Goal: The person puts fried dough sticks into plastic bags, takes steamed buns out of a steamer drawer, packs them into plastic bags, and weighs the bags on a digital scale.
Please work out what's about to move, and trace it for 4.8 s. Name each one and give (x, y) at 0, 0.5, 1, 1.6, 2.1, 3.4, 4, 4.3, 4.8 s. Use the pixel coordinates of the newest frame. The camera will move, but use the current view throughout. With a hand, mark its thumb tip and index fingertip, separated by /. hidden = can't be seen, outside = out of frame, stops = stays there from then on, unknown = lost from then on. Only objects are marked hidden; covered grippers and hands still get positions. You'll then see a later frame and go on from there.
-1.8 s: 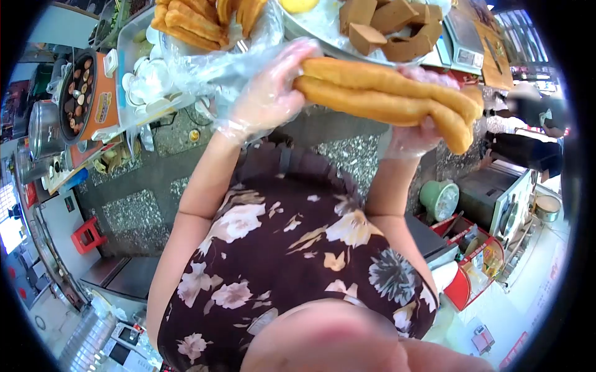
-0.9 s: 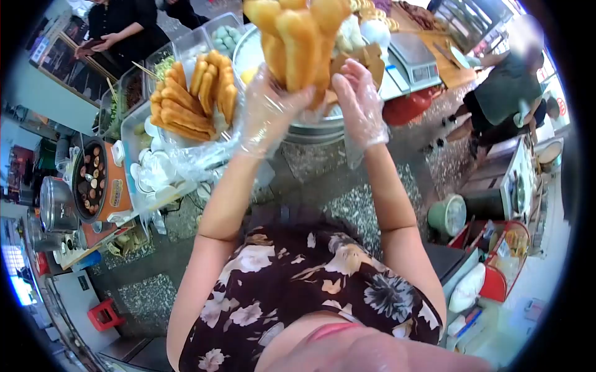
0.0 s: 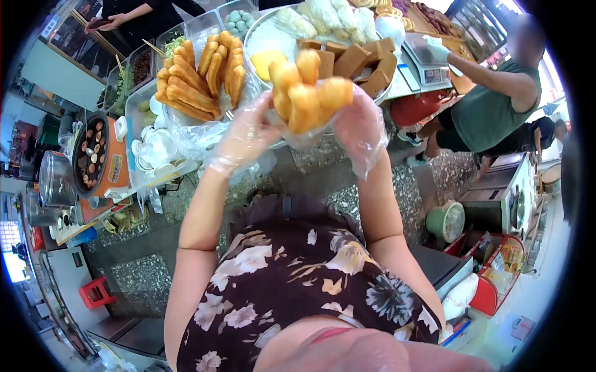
bunch of fried dough sticks: (307, 93) (307, 132) (287, 160) (120, 189) (62, 202) (73, 170) hidden hidden hidden
clear plastic bag: (312, 130) (305, 149) (289, 166) (127, 166) (61, 196) (74, 172) hidden hidden hidden
left hand: (279, 123)/(279, 89) (265, 121)/(274, 103) (257, 159)/(258, 143) (114, 181)/(110, 178) (43, 159)/(42, 156) (76, 175)/(70, 176) (146, 225)/(137, 206) (308, 310)/(322, 308) (421, 335)/(425, 336)
right hand: (343, 89)/(339, 88) (334, 119)/(339, 124) (311, 140)/(304, 146) (142, 152)/(142, 141) (95, 216)/(97, 200) (65, 199)/(68, 194) (152, 251)/(160, 243) (295, 307)/(300, 300) (405, 321)/(404, 316)

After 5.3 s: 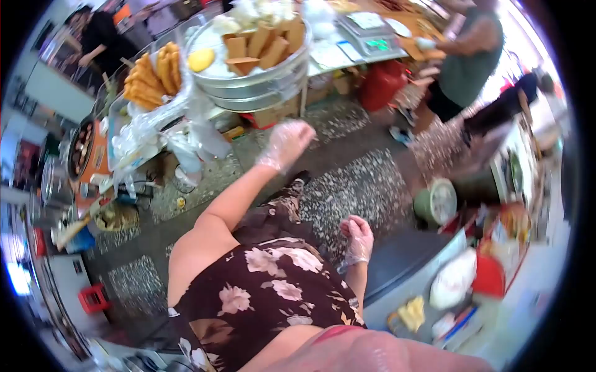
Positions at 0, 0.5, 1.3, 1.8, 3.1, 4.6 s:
clear plastic bag: hidden (319, 3) outside outside (481, 94) (469, 86)
left hand: (312, 134)/(307, 137) outside outside outside (480, 82)/(479, 82) (474, 93)/(472, 92)
right hand: (350, 220)/(350, 216) (344, 94)/(342, 93) (409, 67)/(408, 65) outside (482, 97)/(480, 93) (467, 80)/(463, 78)

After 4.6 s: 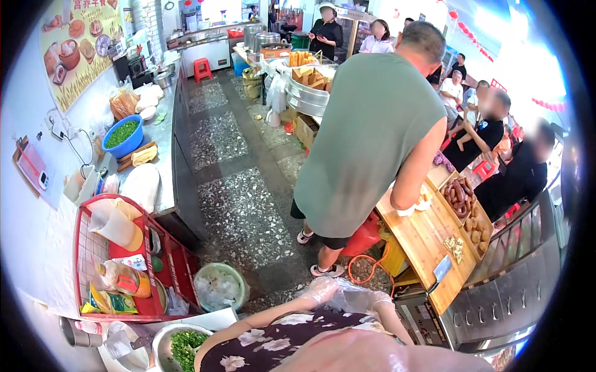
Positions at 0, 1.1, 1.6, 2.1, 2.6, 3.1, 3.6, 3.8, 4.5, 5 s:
single fried dough stick: hidden hidden hidden hidden hidden hidden (263, 49) (262, 47) (264, 38) (267, 30)
clear plastic bag: (352, 298) (283, 230) (246, 154) (217, 92) (233, 58) (238, 46) (255, 47) (254, 45) (257, 42) (254, 49)
left hand: (331, 291)/(334, 291) (266, 225)/(267, 227) (229, 144)/(233, 144) (205, 85)/(204, 85) (228, 47)/(232, 50) (250, 45)/(249, 44) (262, 47)/(264, 49) (259, 46)/(262, 47) (263, 43)/(265, 43) (263, 51)/(264, 51)
right hand: (365, 300)/(368, 297) (299, 238)/(298, 229) (261, 163)/(260, 165) (232, 96)/(230, 97) (238, 66)/(237, 67) (255, 44)/(258, 45) (262, 52)/(265, 54) (260, 49)/(263, 51) (263, 35)/(266, 37) (269, 30)/(272, 30)

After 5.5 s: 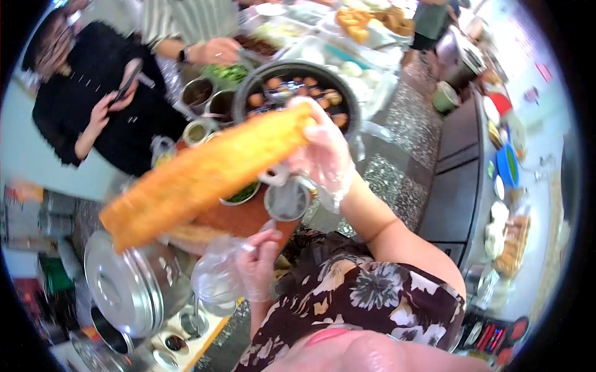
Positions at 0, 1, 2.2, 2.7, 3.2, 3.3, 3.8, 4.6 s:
single fried dough stick: (207, 175) (416, 18) hidden hidden hidden hidden hidden hidden
clear plastic bag: (219, 270) (433, 59) (460, 32) (447, 23) outside outside outside outside
metal steamer drawer: hidden hidden hidden (396, 8) (396, 8) (396, 6) (411, 9) outside
left hand: (270, 244)/(269, 234) (462, 77)/(460, 82) (463, 27)/(464, 27) (447, 16)/(446, 17) outside outside outside outside
right hand: (313, 129)/(294, 106) (434, 32)/(425, 26) (461, 33)/(464, 31) (443, 23)/(442, 23) outside outside (421, 8)/(420, 8) outside

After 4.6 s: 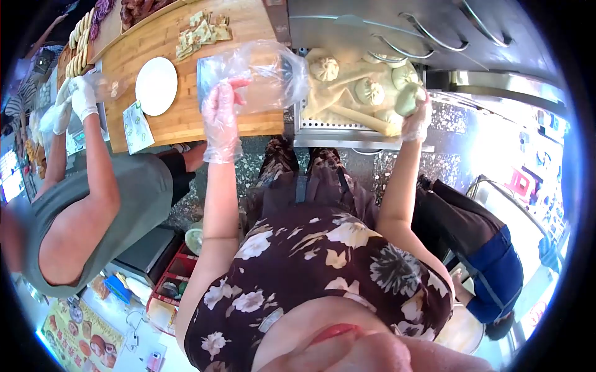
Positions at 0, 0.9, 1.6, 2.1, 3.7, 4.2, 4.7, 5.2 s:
clear plastic bag: (256, 77) (241, 71) (227, 83) (240, 76) (205, 85) (223, 92) (190, 107) (125, 222)
metal steamer drawer: (359, 98) (359, 98) (359, 98) (359, 98) (359, 98) (373, 112) (381, 83) (114, 269)
white steamed bun: (409, 99) (252, 58) (228, 78) (232, 75) hidden hidden hidden hidden
white steamed bun: (405, 78) (411, 103) hidden hidden hidden hidden hidden hidden
white steamed bun: (370, 92) (370, 92) (363, 77) (312, 88) hidden hidden hidden hidden
left hand: (226, 85)/(243, 82) (208, 79)/(217, 75) (203, 91)/(212, 86) (209, 91)/(220, 93) (166, 102)/(179, 100) (190, 78)/(193, 83) (126, 118)/(131, 123) (96, 230)/(95, 218)
right hand: (416, 94)/(414, 85) (404, 97)/(407, 91) (335, 70)/(352, 60) (326, 81)/(307, 61) (226, 79)/(225, 83) (368, 141)/(371, 156) (373, 90)/(365, 79) (99, 222)/(102, 218)

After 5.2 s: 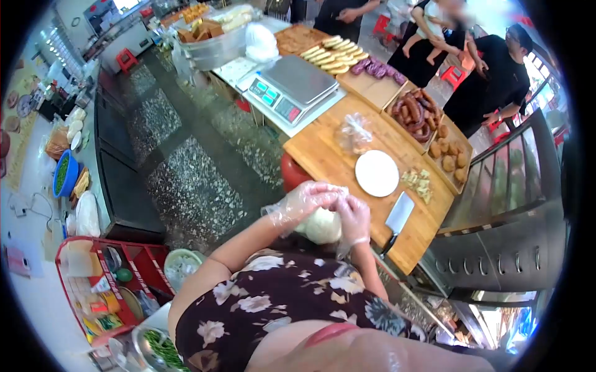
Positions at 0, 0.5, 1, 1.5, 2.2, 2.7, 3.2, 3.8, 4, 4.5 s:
clear plastic bag: (322, 223) (279, 72) (297, 67) (292, 57) (290, 66) (297, 72) stops
clear plastic bag: hidden hidden hidden hidden (260, 23) (258, 13) (302, 36) (359, 177) (363, 237) (464, 316)
left hand: (334, 199)/(343, 193) (259, 55)/(264, 53) (277, 49)/(281, 50) (279, 46)/(293, 51) (266, 27)/(265, 25) (257, 9)/(257, 12) (272, 46)/(278, 43) (381, 167)/(380, 170) (383, 243)/(379, 242) (452, 293)/(446, 298)
right hand: (338, 199)/(337, 200) (295, 62)/(293, 57) (318, 69)/(315, 67) (289, 60)/(289, 57) (288, 61)/(294, 60) (310, 51)/(309, 55) (297, 47)/(298, 50) (332, 216)/(354, 230) (374, 250)/(389, 277) (477, 334)/(484, 323)

